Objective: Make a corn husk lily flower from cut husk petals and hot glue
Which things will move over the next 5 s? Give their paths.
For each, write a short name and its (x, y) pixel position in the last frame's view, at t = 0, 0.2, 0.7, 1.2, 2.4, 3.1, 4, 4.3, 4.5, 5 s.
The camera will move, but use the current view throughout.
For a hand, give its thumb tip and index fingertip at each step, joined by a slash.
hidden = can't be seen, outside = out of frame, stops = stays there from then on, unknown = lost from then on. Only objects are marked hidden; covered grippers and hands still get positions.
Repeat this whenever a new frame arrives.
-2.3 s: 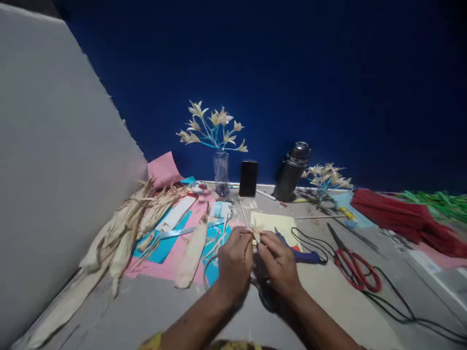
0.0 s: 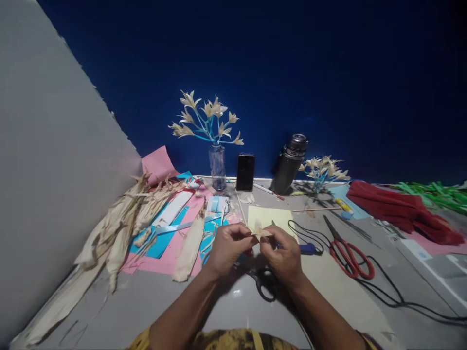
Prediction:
small corn husk lily flower: (258, 232) (257, 237) (257, 239) (264, 224) (254, 226) (253, 230) (258, 231) (257, 234) (255, 233) (255, 229)
left hand: (259, 238)/(252, 243) (259, 239)/(249, 241) (254, 237)/(250, 240) (257, 238)/(253, 236) (253, 229)/(254, 234) (254, 230)/(254, 236) (258, 239)/(254, 241) (254, 233)/(254, 239) (250, 231)/(252, 234) (257, 239)/(257, 241)
right hand: (266, 238)/(260, 242) (265, 238)/(257, 244) (258, 241)/(255, 240) (260, 232)/(257, 234) (255, 242)/(246, 240) (259, 236)/(259, 247) (263, 243)/(260, 249) (262, 245)/(257, 244) (258, 244)/(253, 241) (262, 235)/(261, 243)

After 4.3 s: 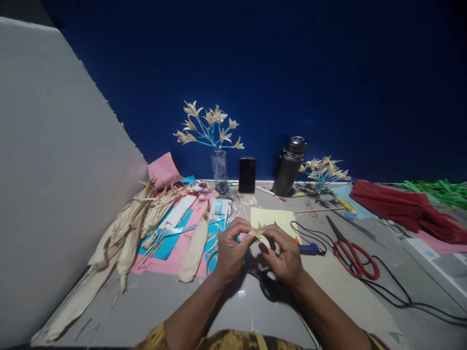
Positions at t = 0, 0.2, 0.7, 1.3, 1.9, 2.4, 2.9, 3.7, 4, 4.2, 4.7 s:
small corn husk lily flower: (258, 234) (256, 233) (257, 230) (251, 230) (222, 219) (232, 212) (234, 213) (237, 219) (238, 222) (239, 223) (245, 229)
black-handled scissors: (263, 282) (263, 282) (263, 282) (263, 282) (260, 278) (262, 254) (258, 254) (260, 254) (265, 259) (262, 266) (264, 268)
left hand: (256, 234)/(255, 239) (252, 232)/(254, 234) (259, 239)/(259, 241) (257, 233)/(254, 235) (229, 228)/(223, 229) (238, 220)/(232, 220) (245, 222)/(240, 224) (243, 225)/(238, 225) (241, 228)/(233, 230) (240, 232)/(230, 232) (248, 239)/(235, 236)
right hand: (263, 244)/(259, 243) (260, 243)/(255, 241) (263, 235)/(262, 243) (275, 225)/(267, 233) (277, 289)/(275, 285) (260, 271)/(265, 268) (253, 267)/(261, 268) (256, 265)/(264, 275) (267, 271)/(272, 270) (268, 280)/(275, 280) (269, 286)/(275, 283)

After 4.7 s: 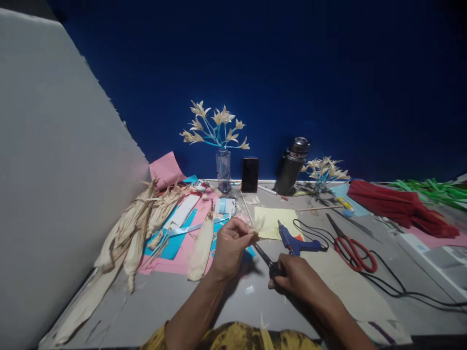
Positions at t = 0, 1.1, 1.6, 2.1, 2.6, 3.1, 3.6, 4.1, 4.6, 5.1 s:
small corn husk lily flower: (256, 227) (270, 238) (268, 241) (268, 241) (270, 242) (269, 240) (271, 240) (271, 241) (271, 237) (269, 232)
left hand: (259, 237)/(246, 234) (270, 243)/(263, 237) (261, 229)/(261, 236) (268, 236)/(263, 241) (268, 237)/(265, 242) (264, 235)/(262, 239) (272, 247)/(274, 244) (270, 242)/(268, 246) (267, 239)/(267, 245) (267, 238)/(266, 241)
right hand: (275, 282)/(282, 279) (277, 234)/(278, 238) (273, 237)/(276, 242) (272, 237)/(275, 242) (271, 238)/(275, 244) (273, 236)/(277, 243) (274, 236)/(277, 243) (277, 235)/(278, 242) (278, 234)/(278, 239) (284, 229)/(281, 233)

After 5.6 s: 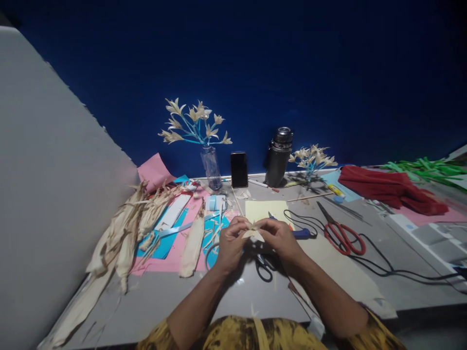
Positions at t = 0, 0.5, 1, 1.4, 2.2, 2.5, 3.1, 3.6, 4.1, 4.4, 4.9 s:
small corn husk lily flower: (252, 234) (257, 225) (258, 228) (257, 229) (242, 216) (238, 214) (246, 221) (247, 217) (250, 223) stops
left hand: (254, 232)/(255, 234) (254, 230)/(257, 237) (254, 232)/(259, 235) (255, 232)/(258, 234) (239, 217)/(239, 222) (237, 215)/(235, 222) (244, 225)/(242, 227) (247, 223)/(246, 229) (242, 224)/(243, 234) (242, 225)/(244, 233) (245, 227)/(246, 231)

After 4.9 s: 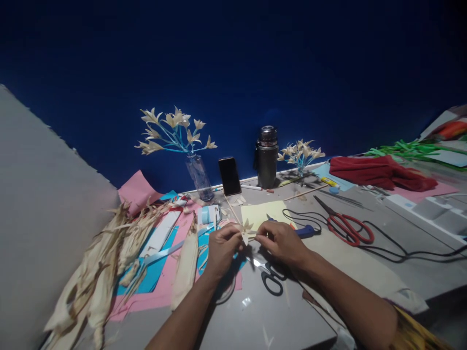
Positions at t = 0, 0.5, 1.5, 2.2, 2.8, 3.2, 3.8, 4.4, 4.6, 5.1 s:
small corn husk lily flower: (247, 231) (218, 214) (217, 215) (222, 215) (228, 217) stops
left hand: (243, 235)/(244, 239) (225, 219)/(224, 219) (222, 218)/(223, 218) (225, 219)/(226, 218) (232, 222)/(233, 222) (233, 223)/(233, 223) (236, 224)/(233, 225) (235, 223)/(232, 224) (235, 223)/(233, 225) (238, 225)/(236, 225)
right hand: (259, 236)/(260, 241) (265, 227)/(267, 234) (268, 259)/(262, 259) (251, 243)/(249, 247) (249, 244)/(251, 250) (250, 243)/(251, 249) (247, 243)/(250, 249) (244, 244)/(249, 250) (244, 245)/(249, 250) (243, 249)/(248, 252)

